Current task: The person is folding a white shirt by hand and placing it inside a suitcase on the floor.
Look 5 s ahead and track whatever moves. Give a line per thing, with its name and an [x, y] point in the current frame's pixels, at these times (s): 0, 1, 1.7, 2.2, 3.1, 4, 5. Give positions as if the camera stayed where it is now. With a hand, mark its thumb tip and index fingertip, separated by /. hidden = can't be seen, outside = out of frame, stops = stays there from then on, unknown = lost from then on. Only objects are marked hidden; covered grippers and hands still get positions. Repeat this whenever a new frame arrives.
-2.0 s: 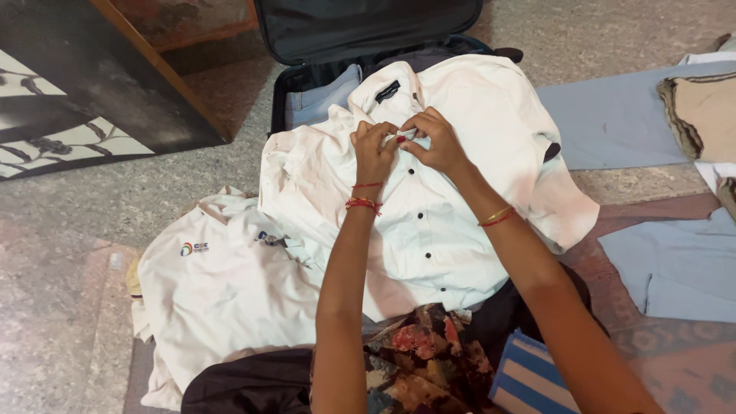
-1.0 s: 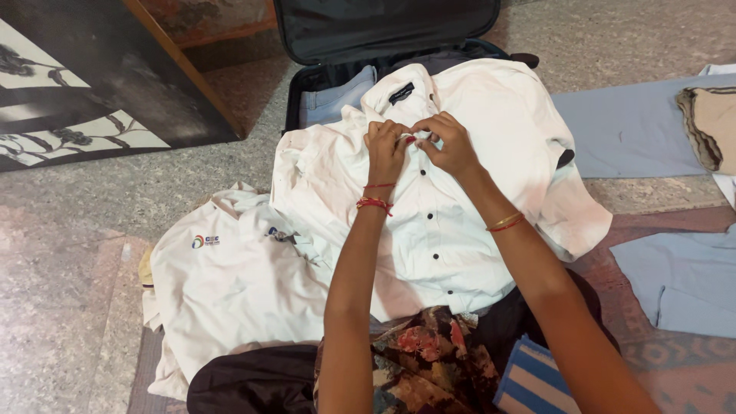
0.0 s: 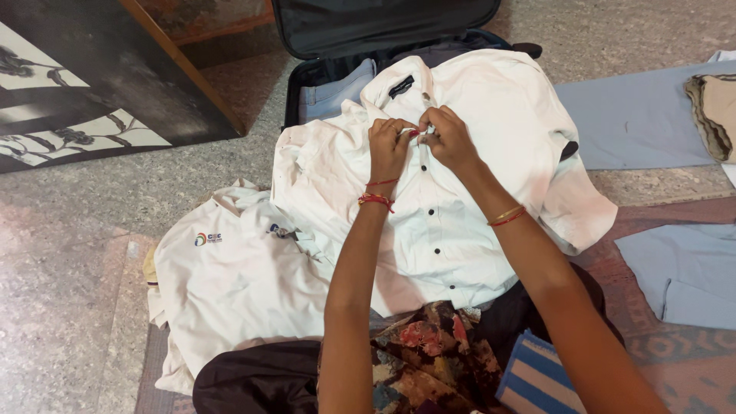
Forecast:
white shirt with black buttons: [428, 185] [429, 185] [429, 184] [429, 182] [430, 179] [431, 176] [432, 169]
left hand: [413, 132]/[415, 130] [397, 123]/[403, 123] [421, 157]/[428, 151] [418, 164]/[433, 150] [423, 166]/[424, 158] [424, 160]/[425, 151] [418, 127]/[419, 124]
right hand: [419, 138]/[424, 128] [427, 129]/[431, 126] [449, 119]/[441, 115] [448, 118]/[443, 113] [432, 137]/[415, 136] [432, 154]/[434, 150] [423, 119]/[434, 117]

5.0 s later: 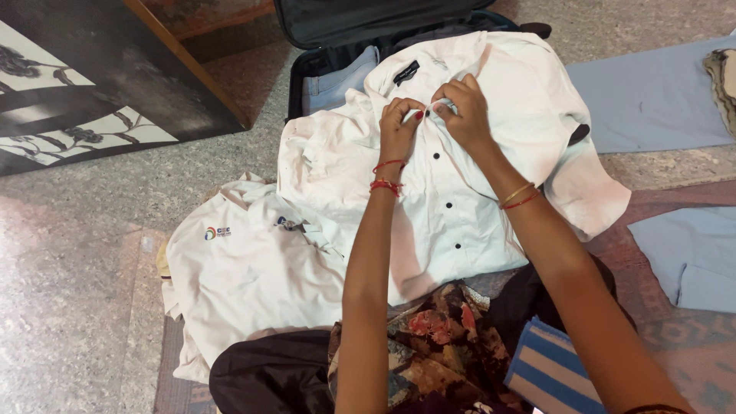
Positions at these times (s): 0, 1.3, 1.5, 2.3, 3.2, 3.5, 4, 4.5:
left hand: [422, 115]/[423, 111] [419, 121]/[421, 116] [420, 120]/[419, 116] [422, 114]/[425, 120] [415, 113]/[414, 117] [399, 109]/[403, 115] [389, 112]/[394, 99] [435, 145]/[430, 132]
right hand: [427, 106]/[438, 104] [431, 122]/[429, 105] [435, 120]/[433, 115] [442, 114]/[440, 119] [427, 124]/[428, 118] [425, 131]/[429, 127] [462, 94]/[462, 90] [458, 100]/[447, 97]

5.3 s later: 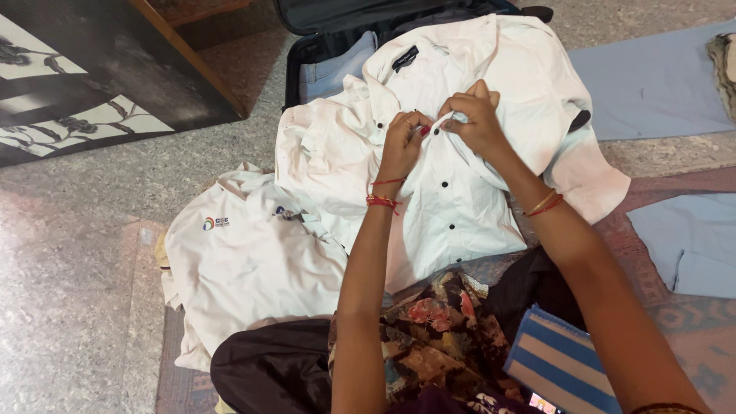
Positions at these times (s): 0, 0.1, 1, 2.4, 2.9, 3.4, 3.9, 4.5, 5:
left hand: [423, 133]/[429, 128] [422, 134]/[429, 128] [435, 143]/[435, 132] [433, 136]/[429, 131] [428, 134]/[428, 129] [429, 136]/[429, 135] [428, 134]/[430, 132] [428, 136]/[432, 140] [422, 130]/[427, 130]
right hand: [437, 131]/[442, 122] [435, 127]/[441, 119] [445, 133]/[447, 128] [432, 150]/[442, 135] [432, 147]/[436, 130] [438, 142]/[442, 132] [438, 145]/[443, 133] [439, 143]/[442, 140] [441, 138]/[437, 128]

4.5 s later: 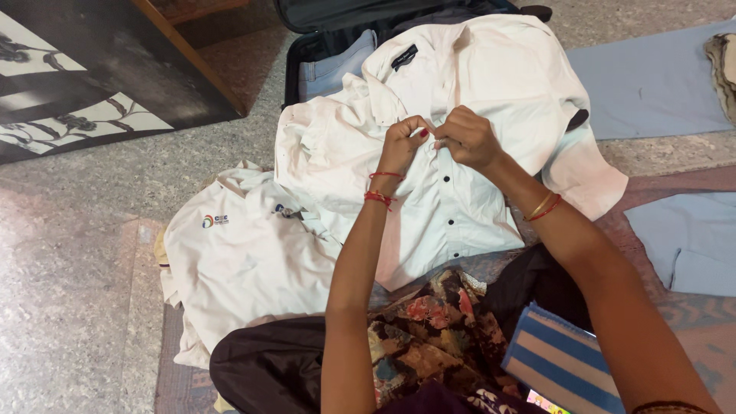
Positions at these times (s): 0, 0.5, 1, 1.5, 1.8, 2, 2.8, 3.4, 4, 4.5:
left hand: [427, 133]/[431, 137] [421, 127]/[426, 127] [427, 132]/[430, 130] [431, 134]/[430, 135] [425, 135]/[427, 130] [423, 135]/[427, 130] [429, 134]/[429, 132] [426, 133]/[426, 136] [410, 122]/[414, 128] [386, 119]/[389, 125]
right hand: [438, 140]/[441, 137] [440, 135]/[435, 125] [438, 128]/[441, 126] [444, 127]/[446, 126] [440, 141]/[441, 131] [438, 143]/[440, 129] [434, 145]/[439, 128] [433, 142]/[442, 137] [433, 133]/[442, 127] [493, 112]/[488, 123]

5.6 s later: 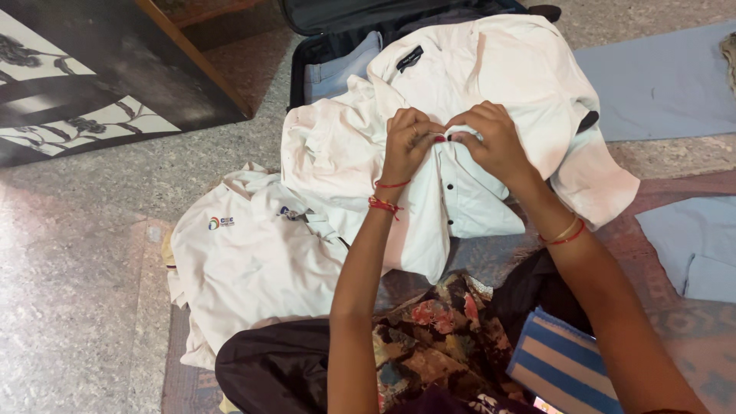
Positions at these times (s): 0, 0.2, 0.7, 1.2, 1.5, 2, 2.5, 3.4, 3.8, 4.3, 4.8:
left hand: [438, 139]/[441, 130] [437, 135]/[441, 127] [444, 143]/[442, 138] [447, 141]/[441, 134] [442, 138]/[442, 129] [449, 140]/[442, 134] [440, 140]/[444, 141] [434, 137]/[436, 141] [410, 116]/[416, 123] [386, 115]/[393, 118] [347, 137]/[336, 133]
right hand: [451, 139]/[451, 128] [451, 133]/[456, 124] [456, 125]/[460, 123] [456, 143]/[459, 133] [453, 146]/[452, 134] [456, 146]/[452, 131] [458, 142]/[458, 137] [451, 149]/[451, 143] [460, 131]/[472, 123] [503, 106]/[511, 109] [556, 93]/[557, 87]

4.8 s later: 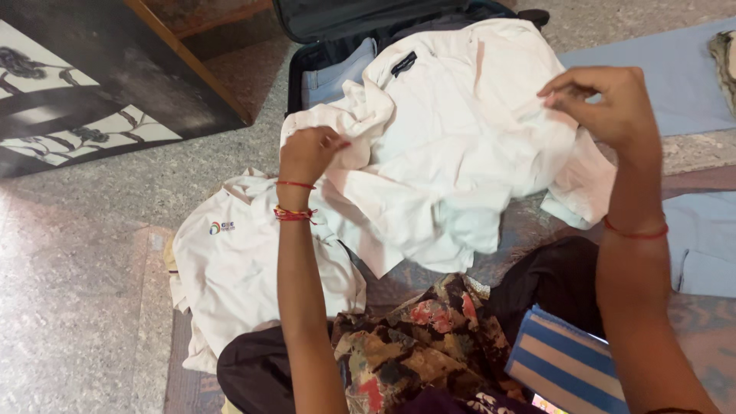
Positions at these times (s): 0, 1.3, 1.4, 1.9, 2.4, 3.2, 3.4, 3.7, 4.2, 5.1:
white shirt with black buttons: [443, 149] [429, 114] [417, 109] [417, 126] [422, 134] [439, 167] [426, 156] [423, 150] [424, 140] [421, 125]
left hand: [346, 145]/[335, 141] [183, 13]/outside [228, 14]/outside [365, 191]/[343, 164] [339, 228]/[295, 223] [374, 266]/[367, 255] [358, 253]/[341, 246] [331, 194]/[312, 197] [316, 162]/[318, 124] [354, 143]/[351, 121]
right hand: [548, 98]/[548, 92] [566, 3]/outside [540, 20]/outside [500, 141]/[498, 105] [508, 197]/[528, 168] [583, 194]/[590, 179] [551, 219]/[555, 209] [550, 136]/[567, 128] [515, 84]/[520, 58] [457, 101]/[446, 87]

